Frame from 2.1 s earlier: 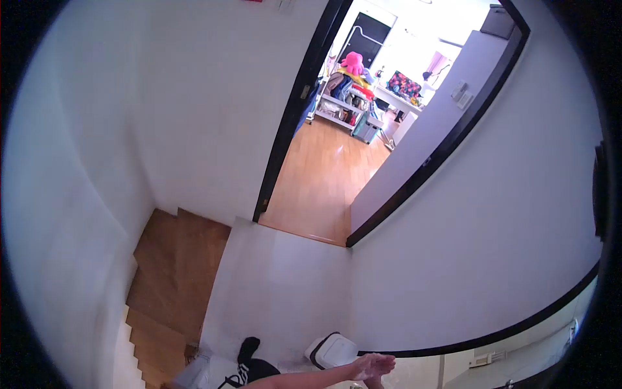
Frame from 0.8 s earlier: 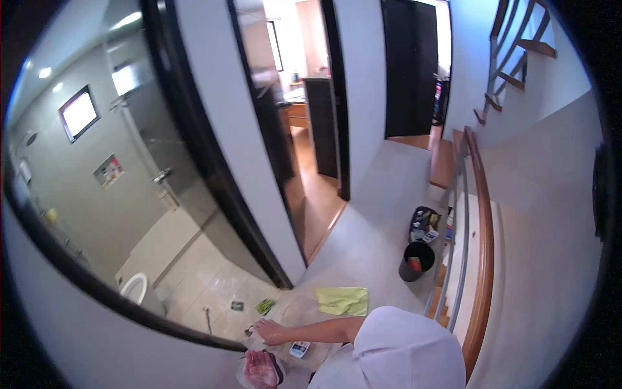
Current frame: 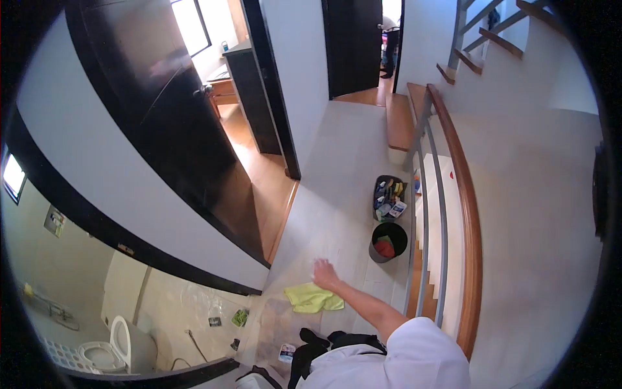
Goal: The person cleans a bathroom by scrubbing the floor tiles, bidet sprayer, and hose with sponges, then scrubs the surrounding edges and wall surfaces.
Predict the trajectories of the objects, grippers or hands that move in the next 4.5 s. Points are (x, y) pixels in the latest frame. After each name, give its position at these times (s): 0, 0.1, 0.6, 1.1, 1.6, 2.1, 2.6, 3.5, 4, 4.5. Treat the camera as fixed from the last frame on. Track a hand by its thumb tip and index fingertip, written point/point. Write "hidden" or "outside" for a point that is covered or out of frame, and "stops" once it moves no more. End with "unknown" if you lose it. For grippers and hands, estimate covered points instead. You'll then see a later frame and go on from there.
green rectangular scrub sponge: (215, 321) (215, 321) (215, 321) (215, 321) (215, 321) (215, 321) (215, 321) (215, 321) (210, 313) (204, 312)
dark scouring pad: (235, 343) (235, 343) (235, 343) (235, 343) (235, 343) (235, 343) (235, 343) (235, 343) (235, 339) (217, 332)

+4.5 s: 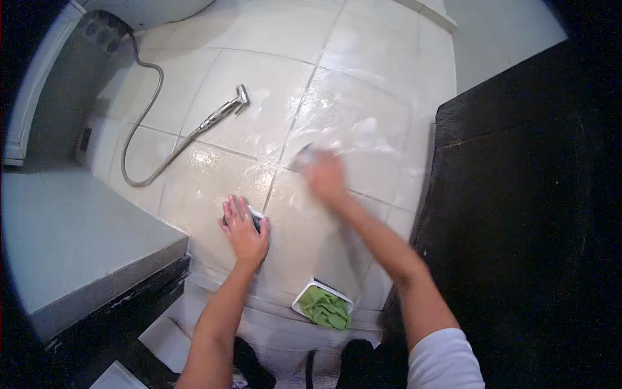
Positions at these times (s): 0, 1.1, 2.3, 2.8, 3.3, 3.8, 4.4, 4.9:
green rectangular scrub sponge: (308, 159) (390, 191) (417, 133) (475, 143) (515, 84) (535, 82) (567, 73) hidden
right hand: (310, 173)/(307, 164) (382, 198)/(396, 188) (421, 141)/(426, 137) (466, 154)/(471, 151) (511, 93)/(521, 78) (533, 97)/(538, 78) unknown

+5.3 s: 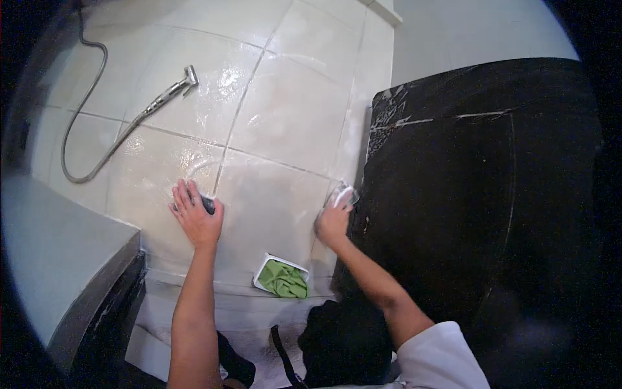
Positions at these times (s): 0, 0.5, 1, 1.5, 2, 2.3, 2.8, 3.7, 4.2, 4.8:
green rectangular scrub sponge: (343, 197) (339, 162) (332, 153) (324, 239) (331, 243) (330, 260) (321, 268) (247, 285) (217, 274) (292, 306)
dark scouring pad: (201, 203) (205, 201) (205, 201) (210, 199) (210, 206) (213, 224) (210, 239) (210, 239) (210, 239) (174, 274)
white plastic tub with green cloth: (283, 277) (283, 277) (283, 277) (283, 277) (283, 277) (283, 277) (275, 265) (273, 356) (276, 380) (276, 380)
left hand: (214, 203)/(191, 182) (214, 200)/(191, 179) (215, 201)/(191, 180) (218, 202)/(192, 181) (216, 198)/(192, 179) (219, 217)/(201, 191) (254, 259)/(256, 248) (251, 361)/(261, 353) (202, 304)/(200, 292) (186, 283)/(175, 261)
right hand: (330, 210)/(337, 194) (329, 172)/(335, 155) (317, 168)/(320, 151) (314, 248)/(323, 234) (315, 246)/(329, 236) (314, 265)/(323, 257) (313, 281)/(315, 267) (257, 302)/(253, 298) (220, 297)/(221, 293) (291, 318)/(278, 310)

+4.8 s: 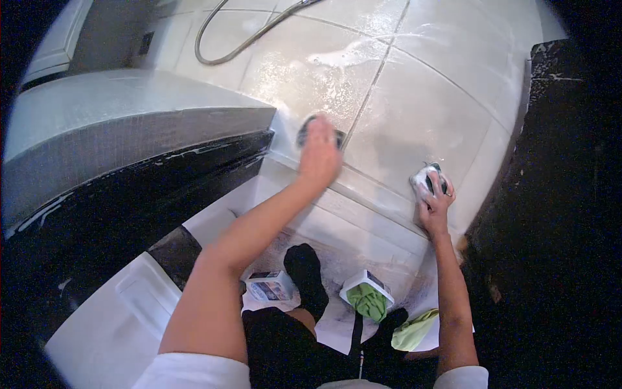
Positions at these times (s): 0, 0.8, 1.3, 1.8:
green rectangular scrub sponge: (430, 182) (425, 182) (435, 177) (379, 166)
dark scouring pad: (321, 134) (336, 165) (273, 94) (317, 115)
left hand: (332, 145)/(326, 120) (335, 172)/(332, 166) (294, 119)/(290, 114) (322, 121)/(320, 118)
right hand: (425, 200)/(417, 184) (422, 200)/(416, 185) (430, 197)/(426, 183) (387, 184)/(377, 181)

